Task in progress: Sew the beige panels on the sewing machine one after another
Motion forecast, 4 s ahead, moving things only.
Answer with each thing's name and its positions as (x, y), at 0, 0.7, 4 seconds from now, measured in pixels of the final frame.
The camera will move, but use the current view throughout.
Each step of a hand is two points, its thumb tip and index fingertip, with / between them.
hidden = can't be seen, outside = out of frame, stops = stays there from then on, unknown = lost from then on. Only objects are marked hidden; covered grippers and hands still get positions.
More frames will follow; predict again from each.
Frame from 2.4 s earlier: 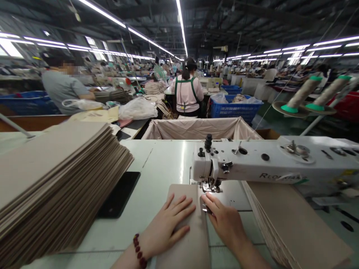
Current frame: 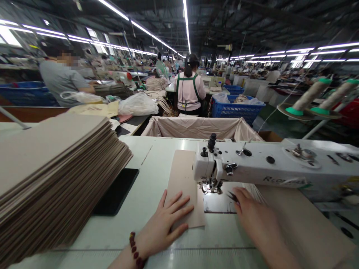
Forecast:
beige fabric panel: (185, 185) (184, 169) (178, 238)
small dark thread snips: (233, 197) hidden outside
left hand: (186, 224)/(195, 208) (189, 210)/(196, 195) (199, 265)/(203, 246)
right hand: (240, 204)/(232, 192) (218, 221)/(203, 201) outside

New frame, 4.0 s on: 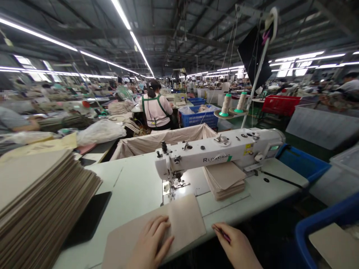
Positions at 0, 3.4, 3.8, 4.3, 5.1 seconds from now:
beige fabric panel: (157, 235) outside stops
beige fabric panel: (224, 172) (156, 221) (153, 220) (156, 218) (155, 215)
left hand: (171, 240)/(174, 226) (160, 241)/(165, 219) (155, 223)/(161, 205) (158, 220)/(164, 202) (158, 219)/(164, 202)

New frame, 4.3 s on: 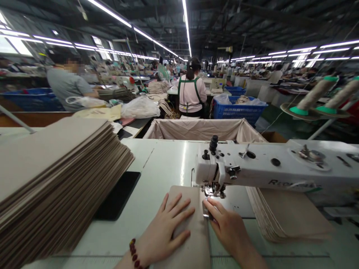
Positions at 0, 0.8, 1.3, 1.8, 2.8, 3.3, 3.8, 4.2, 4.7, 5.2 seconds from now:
beige fabric panel: (185, 232) (185, 226) (183, 215) (185, 203) (184, 173) (186, 165) (186, 164) (187, 165) (184, 172) (151, 251)
small dark thread snips: hidden hidden hidden hidden hidden hidden hidden hidden (213, 217) (236, 244)
left hand: (186, 231)/(196, 211) (186, 230)/(195, 210) (186, 229)/(195, 211) (186, 229)/(195, 210) (194, 224)/(202, 203) (196, 210)/(200, 190) (196, 209)/(200, 189) (196, 209)/(200, 190) (191, 200)/(191, 184) (151, 257)/(166, 230)
right hand: (219, 219)/(204, 201) (219, 218)/(204, 199) (218, 218)/(204, 202) (219, 219)/(204, 202) (220, 220)/(205, 201) (220, 220)/(205, 203) (220, 220)/(205, 202) (220, 219)/(205, 203) (218, 220)/(205, 204) (234, 246)/(223, 231)

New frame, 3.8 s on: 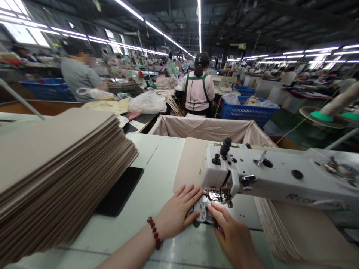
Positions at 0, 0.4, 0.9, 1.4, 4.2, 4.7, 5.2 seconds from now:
beige fabric panel: (191, 165) (192, 166) (189, 171) (153, 243) outside (50, 138) (50, 138)
beige fabric panel: (310, 226) (310, 226) (310, 226) (310, 226) hidden (295, 242) (185, 248)
small dark thread snips: hidden hidden (217, 224) (242, 259) hidden hidden hidden
left hand: (199, 214)/(205, 193) (200, 214)/(205, 194) (195, 204)/(195, 187) (149, 259)/(166, 232) outside unknown
right hand: (223, 228)/(209, 207) (224, 227)/(209, 207) (222, 228)/(209, 209) (239, 260)/(228, 242) unknown

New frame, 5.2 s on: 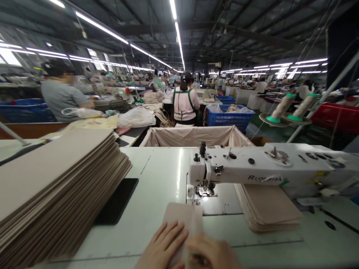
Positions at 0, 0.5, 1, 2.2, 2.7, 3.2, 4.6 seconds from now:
beige fabric panel: (181, 238) (178, 234) (182, 229) (181, 226) (181, 218) (181, 208) (180, 176)
left hand: (182, 262)/(191, 234) (177, 237)/(186, 214) (181, 228)/(189, 208) (181, 229)/(189, 209) unknown

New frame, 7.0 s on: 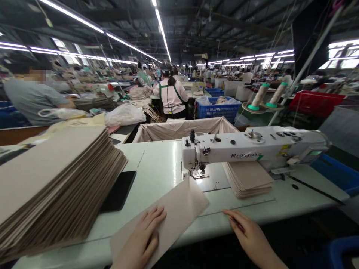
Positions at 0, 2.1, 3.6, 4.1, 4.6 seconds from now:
beige fabric panel: (163, 223) (6, 179) outside stops
beige fabric panel: (248, 173) (248, 173) hidden hidden (181, 216)
left hand: (156, 233)/(164, 215) outside (130, 189)/(125, 180) (171, 202)/(177, 194) (174, 221)/(179, 204)

